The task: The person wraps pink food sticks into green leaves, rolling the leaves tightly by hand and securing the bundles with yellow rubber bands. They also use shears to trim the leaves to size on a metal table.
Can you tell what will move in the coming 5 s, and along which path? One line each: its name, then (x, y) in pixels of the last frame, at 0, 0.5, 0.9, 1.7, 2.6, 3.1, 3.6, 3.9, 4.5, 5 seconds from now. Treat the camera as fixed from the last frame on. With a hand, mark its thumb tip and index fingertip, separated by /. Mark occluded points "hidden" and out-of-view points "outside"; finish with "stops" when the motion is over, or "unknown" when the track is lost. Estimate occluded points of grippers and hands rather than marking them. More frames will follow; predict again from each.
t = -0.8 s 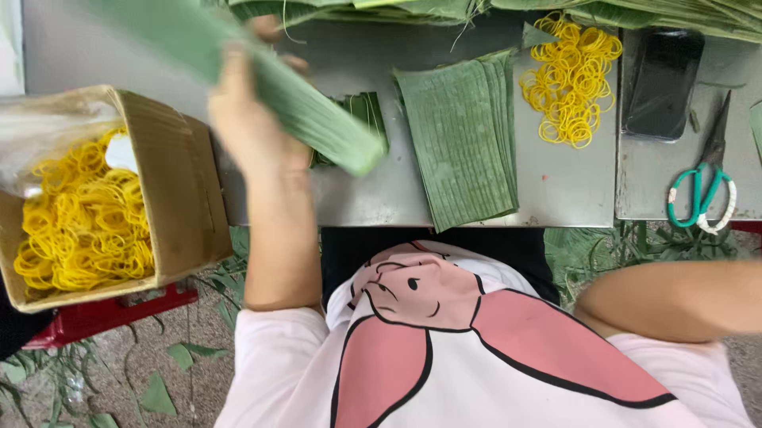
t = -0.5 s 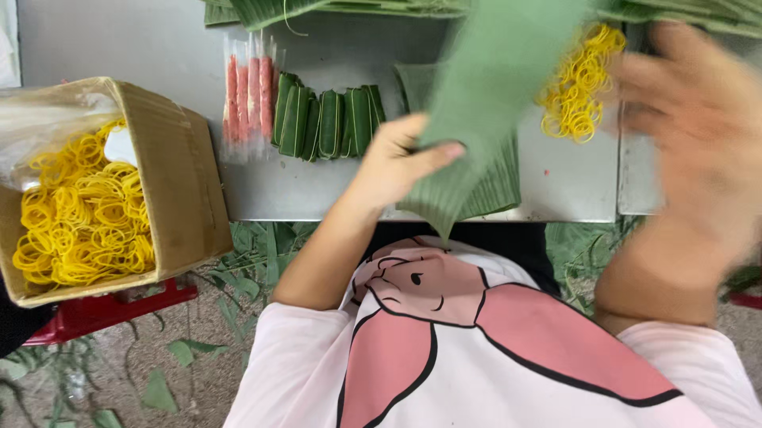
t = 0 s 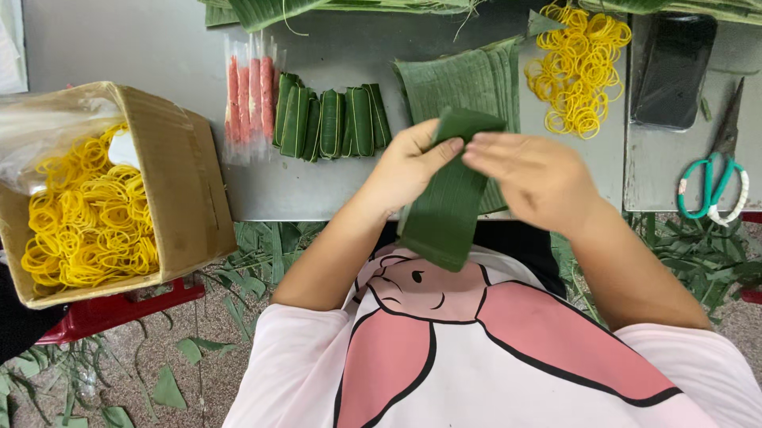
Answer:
narrow banana leaf strip: (452, 184) (468, 213) (473, 105) (457, 115) (461, 122) (458, 111) (462, 95) (462, 76) (455, 75) (447, 154)
pink food stick in plastic wrap: (233, 97) (233, 97) (238, 69) (418, 147) (460, 163) hidden hidden hidden hidden hidden
wide banana leaf sheet: (458, 93) (458, 93) (458, 93) (458, 93) (458, 93) (458, 93) (458, 93) (458, 93) (458, 93) (483, 102)
left hand: (458, 140)/(473, 136) (477, 201)/(481, 182) (242, 78)/(225, 69) (400, 148)/(390, 137) (446, 187)/(451, 166) (447, 163)/(445, 144) (449, 141)/(449, 124) (447, 119)/(449, 97) (447, 162)/(448, 141) (432, 211)/(442, 190)
right hand: (497, 165)/(474, 150) (495, 162)/(493, 155) (490, 184)/(473, 170) (466, 179)/(463, 140) (472, 190)/(471, 163) (468, 168)/(469, 147) (470, 142)/(469, 123) (471, 124)/(462, 103) (479, 94)/(466, 66) (464, 178)/(455, 150)

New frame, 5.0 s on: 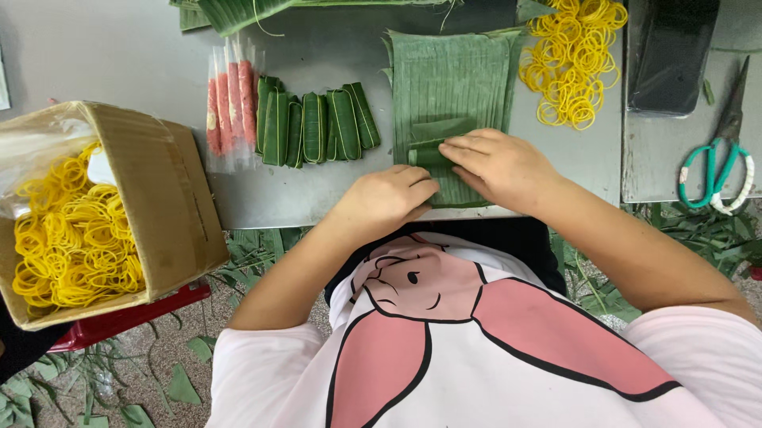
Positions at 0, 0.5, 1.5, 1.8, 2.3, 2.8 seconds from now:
wide banana leaf sheet: (452, 109) (451, 104) (444, 96) (444, 84) (438, 76) (441, 84)
left hand: (424, 211)/(432, 189) (437, 149)/(435, 139) (436, 137)/(437, 116) (433, 109)/(433, 90) (428, 106)/(424, 87) (445, 95)/(431, 54)
right hand: (455, 176)/(444, 147) (462, 157)/(464, 130) (457, 142)/(458, 121) (454, 115)/(455, 93) (454, 110)/(447, 87) (460, 105)/(462, 55)

